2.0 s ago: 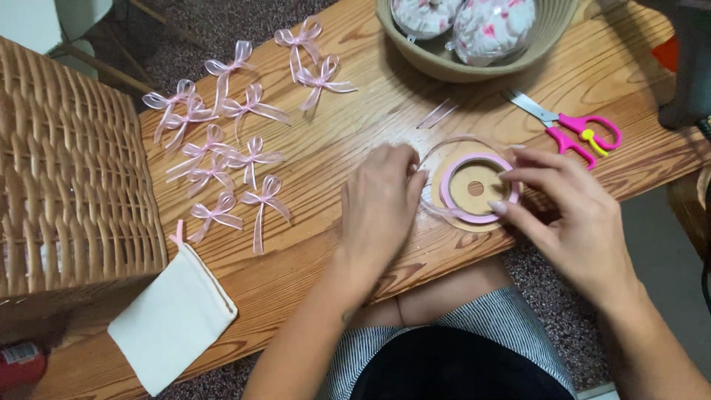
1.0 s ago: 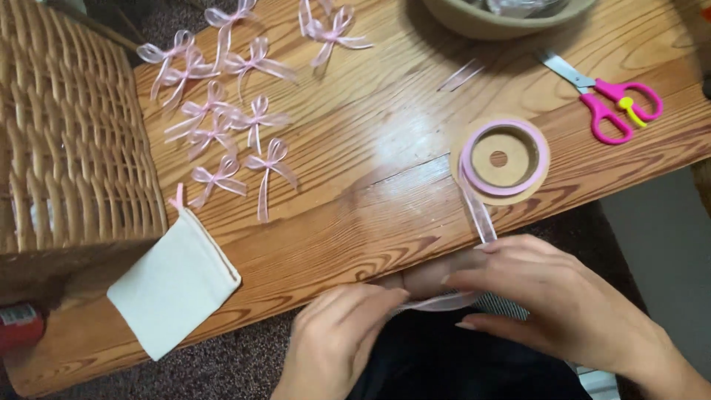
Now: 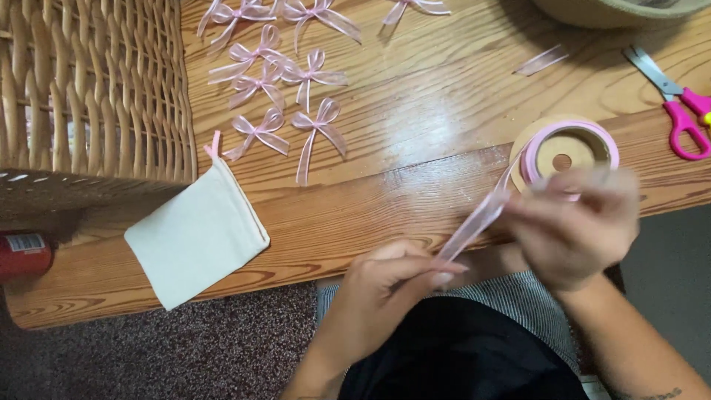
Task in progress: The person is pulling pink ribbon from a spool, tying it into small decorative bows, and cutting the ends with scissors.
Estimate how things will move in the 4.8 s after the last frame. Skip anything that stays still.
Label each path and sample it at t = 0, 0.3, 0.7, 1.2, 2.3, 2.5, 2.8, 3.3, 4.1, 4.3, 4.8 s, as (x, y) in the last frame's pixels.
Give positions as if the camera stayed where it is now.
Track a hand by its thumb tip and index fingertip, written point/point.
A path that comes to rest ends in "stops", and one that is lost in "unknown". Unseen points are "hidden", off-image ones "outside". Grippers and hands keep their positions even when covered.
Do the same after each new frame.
sheer pink ribbon length / bow: (469, 231) (465, 196) (438, 248) (456, 235) (451, 227) (453, 239) (463, 229) (461, 222) (425, 200) (438, 219) (460, 221)
left hand: (441, 275)/(461, 267) (388, 272)/(423, 280) (429, 261)/(447, 263) (432, 257)/(431, 250) (447, 232)/(443, 224) (448, 246)/(455, 234) (470, 267)/(465, 229) (445, 239)/(450, 225) (410, 193)/(409, 191) (416, 207)/(414, 201) (438, 231)/(447, 231)
right hand: (498, 191)/(509, 196) (549, 105)/(564, 107) (443, 236)/(434, 224) (467, 225)/(466, 215) (467, 230)/(461, 228) (463, 250)/(457, 249) (460, 238)/(464, 247) (460, 235)/(454, 235) (457, 268)/(468, 232) (486, 281)/(481, 265) (462, 200)/(440, 182)

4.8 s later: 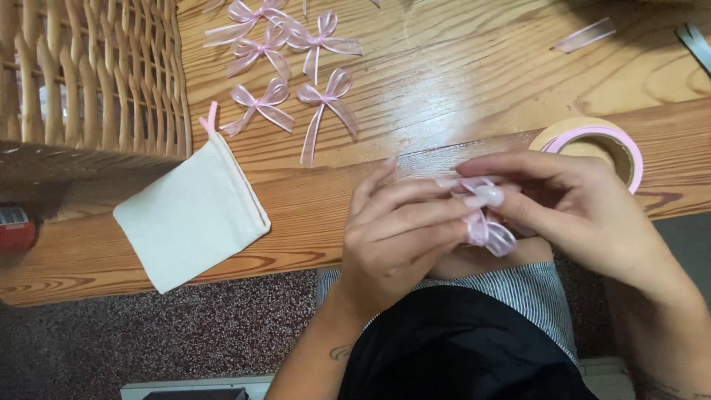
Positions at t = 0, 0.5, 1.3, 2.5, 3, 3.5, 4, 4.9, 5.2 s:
pink ribbon spool: (587, 151) (593, 169) (639, 137) stops
sheer pink ribbon length / bow: (484, 220) (351, 217) (456, 225) (508, 225) (499, 214) (496, 200) (508, 204) (515, 226) (520, 233)
left hand: (461, 230)/(470, 230) (347, 228)/(335, 223) (445, 235)/(441, 232) (477, 225)/(482, 222) (468, 218)/(479, 215) (479, 218)/(475, 208) (472, 223)/(484, 208) (477, 242)/(500, 220) (475, 233)/(500, 219)
right hand: (488, 196)/(462, 174) (576, 190)/(593, 171) (467, 263)/(483, 244) (529, 261)/(548, 221) (534, 224)/(581, 213) (524, 206)/(526, 195) (533, 215)/(528, 200) (508, 226)/(518, 197) (520, 225)/(533, 208)

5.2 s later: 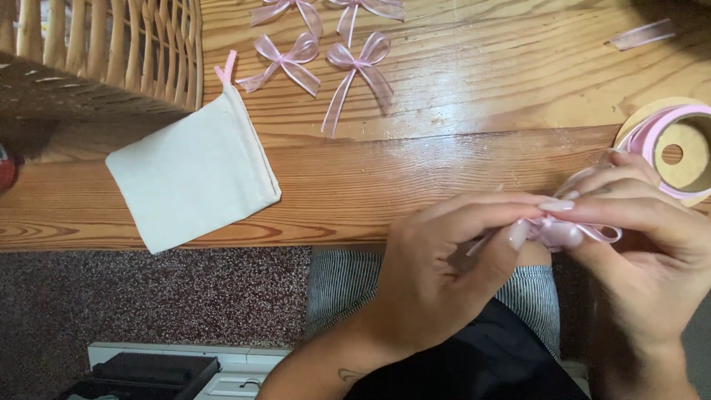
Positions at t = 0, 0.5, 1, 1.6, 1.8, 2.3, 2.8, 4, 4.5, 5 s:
sheer pink ribbon length / bow: (557, 232) (539, 223) (563, 210) (564, 208) (567, 210) (543, 214) (525, 196) (521, 178) stops
left hand: (520, 227)/(545, 215) (494, 210)/(509, 196) (494, 210)/(519, 206) (513, 224)/(550, 198) (516, 224)/(561, 198) (527, 222)/(562, 179) (510, 202)/(511, 179) (506, 191)/(508, 174) (501, 196)/(514, 174) (495, 196)/(508, 152)
right hand: (548, 226)/(565, 209) (545, 224)/(567, 215) (564, 209)/(586, 198) (562, 213)/(579, 194) (573, 217)/(583, 196) (557, 222)/(557, 197) (536, 235)/(589, 192) (521, 226)/(537, 154) (526, 199)/(540, 159) (524, 206)/(539, 151)

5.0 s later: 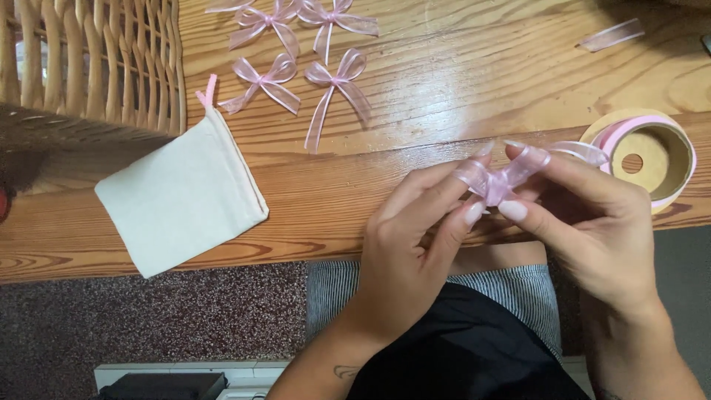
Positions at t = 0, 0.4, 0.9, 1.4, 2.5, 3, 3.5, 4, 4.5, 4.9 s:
sheer pink ribbon length / bow: (497, 184) (497, 189) (497, 190) (495, 193) (492, 204) (487, 215) (487, 219) (498, 218) (509, 211) (520, 217)
left hand: (470, 204)/(479, 160) (472, 209)/(483, 167) (471, 212)/(481, 165) (474, 219)/(482, 168) (478, 232)/(483, 171) (468, 240)/(481, 191) (453, 252)/(476, 203) (456, 255)/(450, 198) (457, 254)/(452, 191) (455, 254)/(468, 199)
right hand: (506, 210)/(517, 155) (510, 210)/(518, 152) (503, 220)/(519, 149) (507, 232)/(511, 151) (511, 241)/(516, 151) (510, 251)/(516, 160) (508, 245)/(504, 171) (505, 247)/(485, 176) (499, 230)/(484, 166) (512, 228)/(483, 170)

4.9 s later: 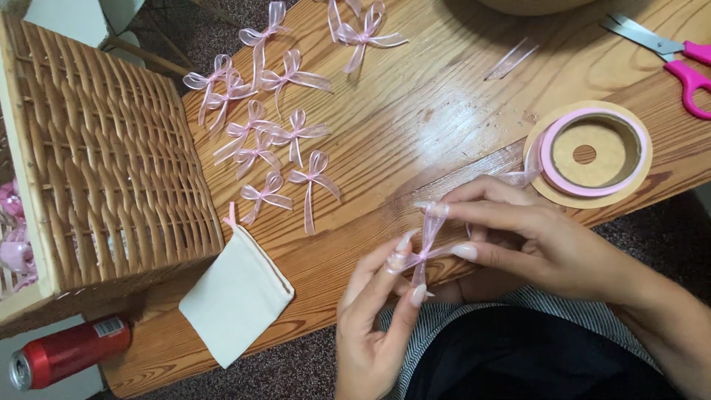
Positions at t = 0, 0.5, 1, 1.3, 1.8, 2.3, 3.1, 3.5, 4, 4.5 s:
pink ribbon spool: (589, 153) (589, 153) (589, 153) (589, 153) (589, 153) (589, 153) (554, 153) (578, 152) stops
sheer pink ribbon length / bow: (423, 256) (411, 251) (402, 244) (379, 230) (378, 234) (362, 239) (372, 222) (409, 243) (448, 235) (438, 218)
left hand: (418, 290)/(408, 244) (414, 300)/(401, 239) (404, 290)/(405, 240) (391, 294)/(389, 223) (412, 290)/(389, 257) (365, 250)/(374, 247) (323, 268)/(324, 256) (399, 210)/(417, 220) (447, 197)/(477, 196) (447, 190)/(476, 179)
right hand: (467, 252)/(427, 210) (463, 248)/(428, 215) (462, 243)/(432, 214) (452, 222)/(462, 190) (412, 211)/(417, 196) (398, 233)/(390, 225) (561, 178)/(544, 173) unknown

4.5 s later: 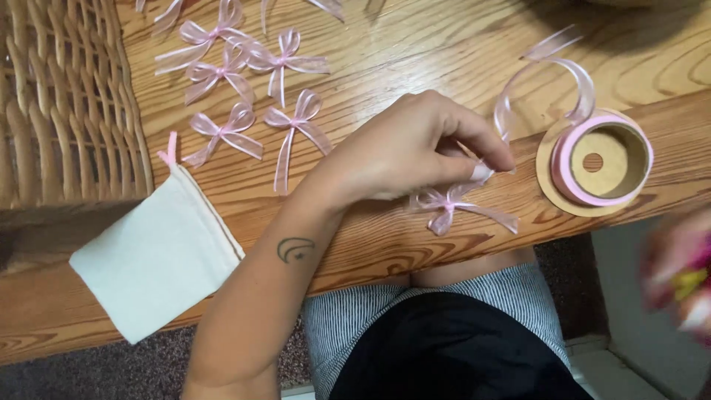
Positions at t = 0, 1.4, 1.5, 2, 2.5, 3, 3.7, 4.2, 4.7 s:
pink ribbon spool: (595, 161) (595, 161) (595, 161) (595, 161) (595, 161) (595, 161) (595, 161) (601, 165) (561, 163)
pink-handled scissors: hidden (532, 240) (530, 240) (565, 250) (685, 281) (641, 264) (704, 168) outside outside
sheer pink ribbon length / bow: (451, 203) (472, 239) (471, 239) (456, 195) (434, 164) (417, 139) (378, 39) (375, 44) (375, 44)
left hand: (475, 174)/(510, 169) (512, 220)/(556, 186) (507, 220)/(557, 185) (471, 175)/(517, 90) (450, 193)/(403, 135) (389, 151)/(419, 117) (296, 83)/(343, 19) (609, 224)/(596, 178) (502, 222)/(474, 206)

